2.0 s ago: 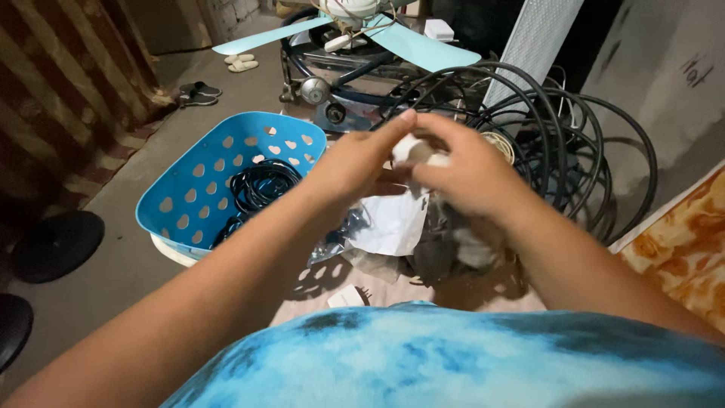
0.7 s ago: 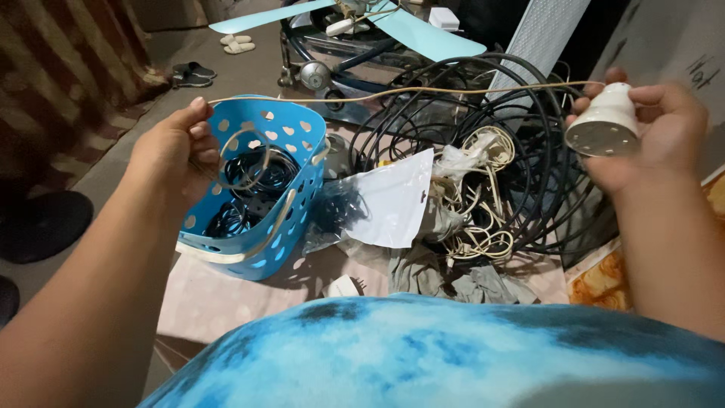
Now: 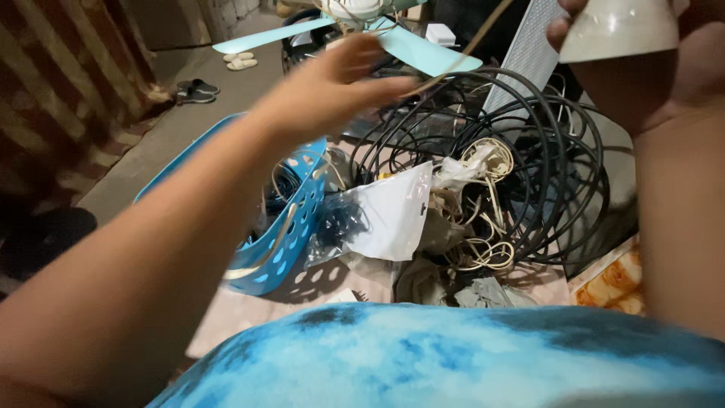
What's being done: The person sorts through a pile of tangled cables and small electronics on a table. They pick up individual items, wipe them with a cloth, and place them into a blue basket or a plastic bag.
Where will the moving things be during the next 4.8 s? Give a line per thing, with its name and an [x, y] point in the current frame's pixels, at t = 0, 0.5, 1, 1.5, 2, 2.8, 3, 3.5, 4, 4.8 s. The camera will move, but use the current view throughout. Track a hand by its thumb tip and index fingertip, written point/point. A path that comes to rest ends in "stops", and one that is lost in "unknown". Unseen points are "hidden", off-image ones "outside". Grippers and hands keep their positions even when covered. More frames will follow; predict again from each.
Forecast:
white LED bulb with cord: [617, 28] [599, 72] [504, 116] [467, 180] [486, 126] [461, 137] [450, 147] [444, 150] [481, 132] [425, 189]
left hand: [404, 89]/[384, 47] [473, 133]/[481, 147] [456, 202]/[459, 205] [442, 115]/[432, 134] [428, 171]/[422, 184] [426, 119]/[436, 128] [431, 131]/[432, 138] [427, 164]/[426, 162] [448, 216]/[446, 217] [418, 158]/[407, 150]
right hand: outside [620, 45]/[592, 16] [514, 94]/[499, 89] [476, 139]/[460, 146] [502, 91]/[497, 96] [484, 117]/[447, 124] [472, 141]/[442, 126] [448, 147]/[428, 146] [490, 105]/[465, 121] [434, 172]/[410, 167]

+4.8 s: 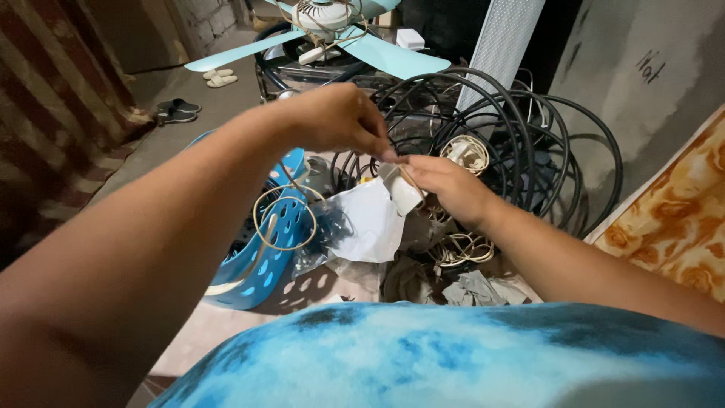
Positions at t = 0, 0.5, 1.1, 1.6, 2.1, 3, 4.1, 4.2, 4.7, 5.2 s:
white LED bulb with cord: [401, 188] [426, 155] [432, 137] [463, 114] [446, 139] [461, 124] [406, 173] [416, 161] [439, 136] [429, 142]
left hand: [390, 158]/[380, 151] [358, 93]/[359, 99] [363, 137]/[362, 152] [430, 191]/[433, 201] [377, 188]/[377, 204] [413, 253]/[406, 252] [356, 125]/[341, 145] [361, 129]/[353, 151] [396, 185]/[405, 198] [415, 219]/[415, 217]
right hand: [408, 171]/[387, 168] [439, 124]/[399, 140] [438, 136]/[426, 115] [445, 136]/[459, 92] [451, 126]/[437, 122] [473, 99]/[455, 109] [416, 155]/[388, 152] [427, 138]/[401, 139] [457, 111]/[426, 113] [445, 112]/[429, 125]

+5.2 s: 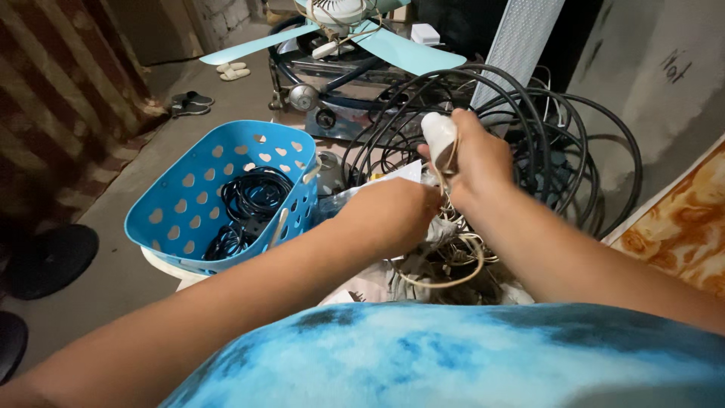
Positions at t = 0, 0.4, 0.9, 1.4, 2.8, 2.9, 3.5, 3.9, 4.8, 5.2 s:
white LED bulb with cord: [441, 141] [436, 143] [427, 192] [446, 150] [423, 168] [413, 180] [422, 174] [450, 157] [418, 181] [415, 184]
left hand: [424, 218]/[424, 216] [438, 201]/[433, 199] [375, 136]/[369, 146] [430, 189]/[434, 195] [409, 199]/[403, 208] [390, 193]/[385, 205] [370, 149]/[373, 160] [437, 199]/[437, 204] [417, 187]/[403, 191] [412, 152]/[395, 166]
right hand: [458, 110]/[441, 123] [444, 126]/[441, 126] [435, 157]/[404, 161] [460, 129]/[446, 122] [406, 161]/[402, 152] [403, 172]/[397, 165] [431, 153]/[417, 125] [467, 132]/[451, 128] [421, 158]/[409, 157] [421, 133]/[400, 151]

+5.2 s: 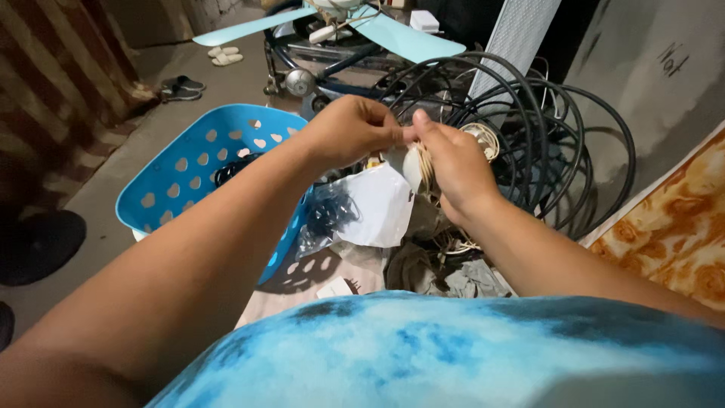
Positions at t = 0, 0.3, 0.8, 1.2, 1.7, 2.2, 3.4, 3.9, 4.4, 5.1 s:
white LED bulb with cord: [417, 167] [417, 175] [508, 203] [373, 157] [284, 149] [270, 145] [267, 168] stops
larger white charger plug: [335, 289] [335, 289] [335, 289] [335, 289] [335, 289] [335, 289] [335, 289] [329, 292] [363, 212] [410, 182]
grey wiping cloth: [451, 275] [451, 275] [451, 275] [451, 275] [451, 275] [451, 275] [451, 275] [452, 284] [500, 212] [467, 214]
left hand: [413, 136]/[395, 150] [408, 137]/[396, 148] [306, 148]/[306, 157] [149, 143]/[156, 155] [102, 158]/[111, 169] [172, 153]/[178, 164] [279, 193]/[285, 190] [326, 305]/[323, 274] [351, 174]/[387, 195] [410, 132]/[445, 135]
right hand: [423, 116]/[400, 135] [413, 138]/[400, 146] [513, 170]/[500, 166] [364, 125]/[354, 120] [261, 124]/[260, 122] [250, 153]/[258, 131] [340, 156]/[339, 160] [373, 316]/[369, 267] [550, 139]/[543, 150] [413, 153]/[411, 132]

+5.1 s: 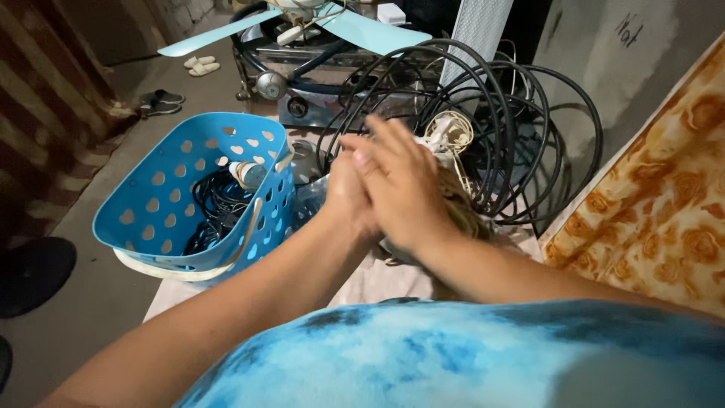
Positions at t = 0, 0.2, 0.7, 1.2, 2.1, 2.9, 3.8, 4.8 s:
larger white charger plug: [377, 178] [389, 169] [356, 169] [403, 182] [390, 152] [365, 144] hidden [211, 172]
grey wiping cloth: [444, 204] [417, 238] [424, 182] [423, 224] [471, 202] [432, 217] [395, 214] [376, 235]
left hand: [370, 130]/[403, 130] [372, 141]/[400, 142] [328, 135]/[358, 151] [401, 148]/[418, 158] [403, 177]/[403, 143] [367, 124]/[385, 122] [374, 150]/[398, 144] [204, 164]/[214, 174]
right hand: [373, 149]/[370, 129] [394, 132]/[377, 128] [452, 88]/[435, 80] [407, 131]/[397, 131] [450, 113]/[453, 109] [438, 136]/[440, 143] [362, 166]/[371, 157] [391, 169]/[399, 163]

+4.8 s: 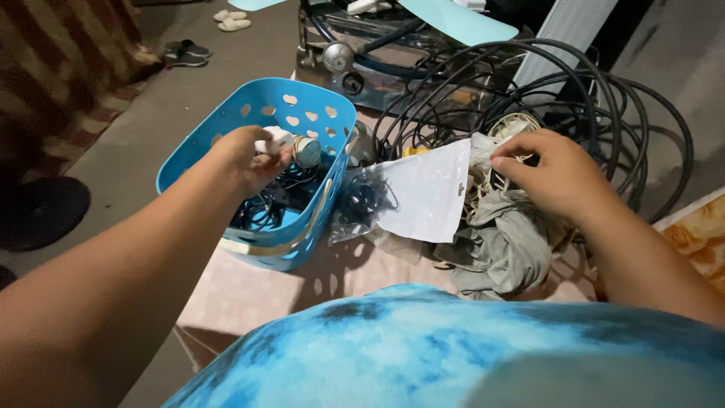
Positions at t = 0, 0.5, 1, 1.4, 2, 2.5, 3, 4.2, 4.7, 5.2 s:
small white charger plug: hidden hidden hidden hidden [394, 242] [374, 221] hidden [524, 173] [514, 187] [484, 157]
grey wiping cloth: [501, 247] [501, 247] [501, 247] [501, 247] [501, 247] [501, 247] [501, 247] [566, 217] [528, 241] [558, 212]
plastic zip bag with black cables: [406, 198] [406, 198] [403, 196] [444, 118] [303, 97] [232, 108] [275, 162] [292, 173] stops
left hand: [267, 131]/[273, 143] [335, 126]/[332, 130] [359, 105]/[360, 122] [329, 118]/[310, 80] [254, 33]/[260, 40] [158, 49]/[180, 54] [221, 137]/[212, 131] [467, 127]/[522, 157] [468, 156]/[488, 188] [437, 133]/[470, 143]
right hand: [495, 166]/[498, 160] [506, 162]/[510, 158] [437, 215]/[440, 226] [502, 61]/[499, 54] [492, 60]/[485, 62] [380, 240]/[377, 223] [413, 259]/[386, 243] [585, 136]/[571, 153] [515, 157]/[503, 151] [606, 98]/[557, 120]

